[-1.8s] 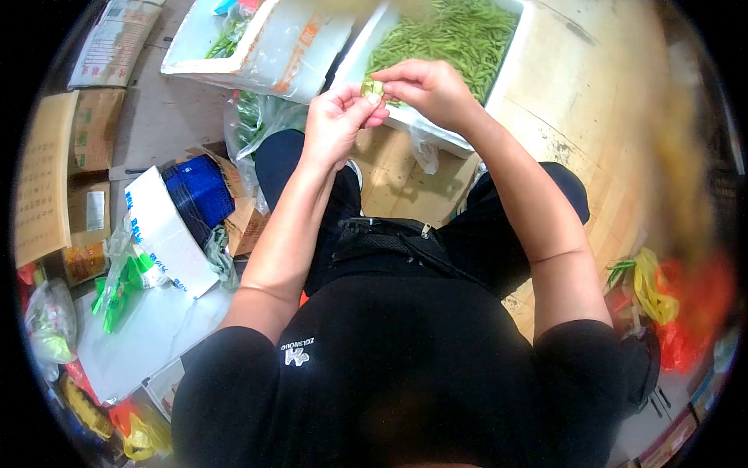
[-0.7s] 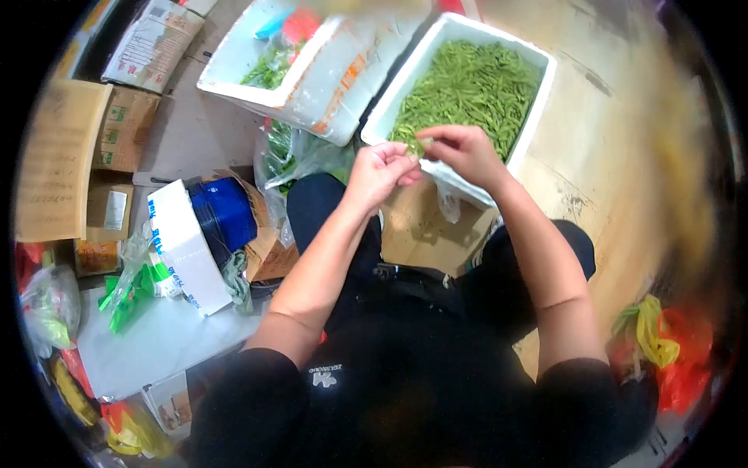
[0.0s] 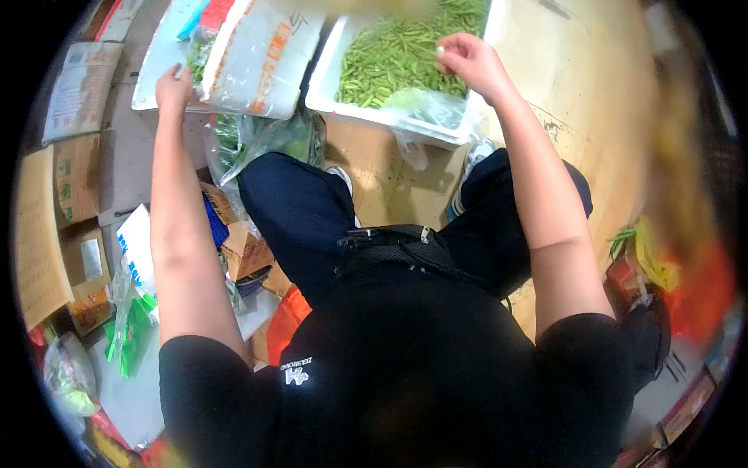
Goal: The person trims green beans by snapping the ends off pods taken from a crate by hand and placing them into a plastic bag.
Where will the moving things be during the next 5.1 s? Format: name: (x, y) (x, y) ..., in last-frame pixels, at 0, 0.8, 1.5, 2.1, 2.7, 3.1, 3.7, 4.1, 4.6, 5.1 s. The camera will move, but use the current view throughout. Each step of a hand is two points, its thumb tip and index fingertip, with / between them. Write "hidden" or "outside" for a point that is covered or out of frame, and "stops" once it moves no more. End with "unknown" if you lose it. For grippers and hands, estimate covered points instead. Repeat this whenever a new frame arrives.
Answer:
clear plastic bag: (423, 115) (425, 113) (406, 112) (428, 98) (435, 117) (419, 108) (418, 95) (409, 114) (429, 118) (429, 118)
green bean pod: hidden hidden hidden hidden hidden hidden hidden hidden (338, 52) (343, 105)
green bean pod: hidden hidden hidden hidden hidden hidden hidden hidden (351, 40) (362, 81)
left hand: (188, 68)/(178, 64) (401, 123)/(402, 125) (375, 80)/(376, 76) (403, 99)/(409, 89) (391, 162)/(397, 155) (369, 141)/(374, 138) (336, 129)/(346, 123) (351, 123)/(355, 114) (335, 55)/(344, 43) (335, 75)/(356, 75)
right hand: (440, 54)/(438, 48) (444, 41)/(436, 34) (397, 103)/(390, 100) (435, 108)/(431, 106) (445, 96)/(445, 100) (322, 37)/(325, 36) (355, 95)/(352, 95) (363, 68)/(357, 64) (358, 44)/(353, 38) (383, 76)/(378, 68)

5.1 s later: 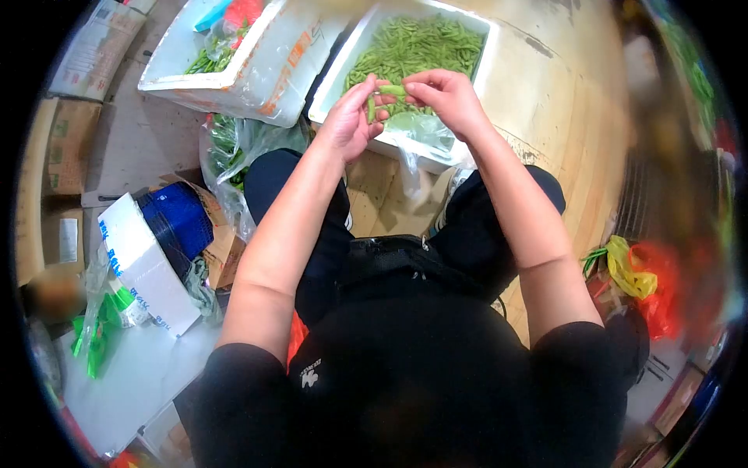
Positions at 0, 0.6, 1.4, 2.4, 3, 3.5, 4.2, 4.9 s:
green bean pod: (372, 109) hidden hidden hidden (380, 85) (378, 81) hidden hidden
green bean pod: hidden hidden (373, 89) (394, 43) (399, 60) (400, 55) (402, 48) (407, 47)
left hand: (372, 80)/(385, 85) (209, 178)/(208, 170) (312, 80)/(319, 74) (389, 37)/(395, 52) (394, 53)/(406, 64) (394, 54)/(394, 52) (404, 57)/(404, 53) (407, 54)/(408, 53)
right hand: (411, 88)/(406, 82) (340, 116)/(339, 107) (386, 93)/(382, 83) (400, 44)/(407, 49) (449, 22)/(434, 27) (417, 38)/(411, 42) (408, 46)/(403, 45) (412, 46)/(410, 46)

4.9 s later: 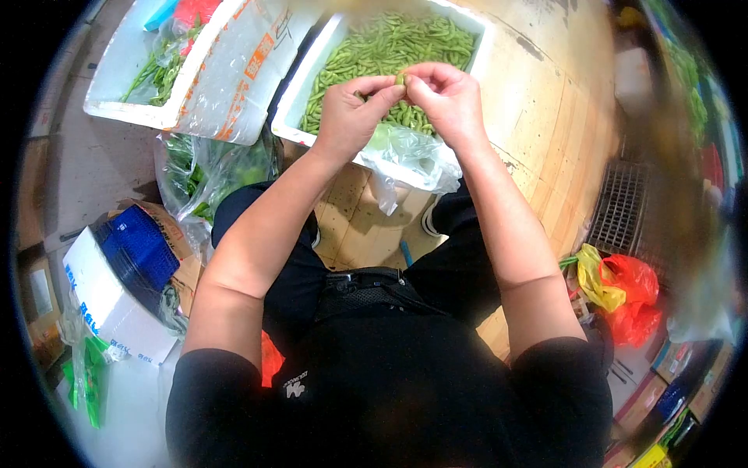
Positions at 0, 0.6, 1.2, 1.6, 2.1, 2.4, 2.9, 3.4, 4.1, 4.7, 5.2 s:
green bean pod: hidden (366, 118) (360, 118) (353, 114) (171, 70) (278, 68) (359, 100) (344, 89) hidden hidden hidden
green bean pod: hidden hidden hidden hidden hidden (291, 60) (372, 84) (378, 75) (387, 81) (370, 65) (387, 80)
green bean pod: (400, 80) (393, 79) (392, 84) (378, 75) hidden hidden hidden hidden hidden hidden hidden
left hand: (400, 91)/(400, 85) (387, 77)/(392, 85) (379, 80)/(381, 82) (370, 74)/(371, 77) (148, 57)/(162, 44) (271, 39)/(294, 23) (372, 67)/(379, 55) (380, 83)/(381, 71) (383, 89)/(386, 86) (369, 77)/(364, 69) (387, 90)/(384, 77)
right hand: (407, 80)/(403, 76) (412, 83)/(404, 69) (394, 96)/(398, 80) (422, 65)/(427, 59) (417, 75)/(415, 70) (423, 87)/(416, 79) (382, 90)/(381, 78) (393, 82)/(392, 69) (398, 83)/(399, 80) (402, 86)/(403, 79) (395, 84)/(391, 76)

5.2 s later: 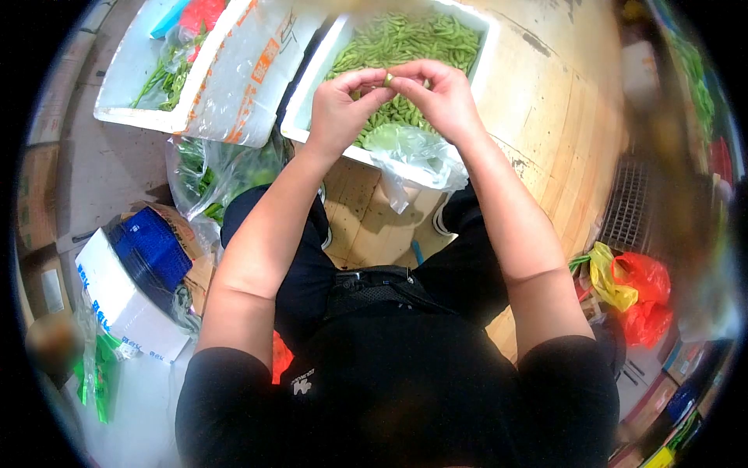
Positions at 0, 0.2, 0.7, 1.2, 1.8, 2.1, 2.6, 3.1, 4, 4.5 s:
green bean pod: (388, 80) (388, 81) (392, 85) (393, 81) (392, 90) (391, 94) (383, 92) (373, 89) hidden hidden
left hand: (389, 89)/(385, 77) (387, 93)/(388, 80) (392, 95)/(392, 84) (391, 90)/(394, 79) (389, 95)/(382, 67) (387, 99)/(379, 69) (380, 99)/(377, 80) (372, 97)/(367, 82) (400, 185)/(385, 188) (399, 166)/(393, 171)
right hand: (396, 84)/(392, 76) (395, 84)/(390, 77) (403, 84)/(396, 81) (406, 79)/(395, 69) (401, 94)/(399, 82) (397, 97)/(393, 90) (396, 100)/(389, 90) (405, 88)/(403, 78) (541, 75)/(538, 76) (504, 72)/(496, 70)

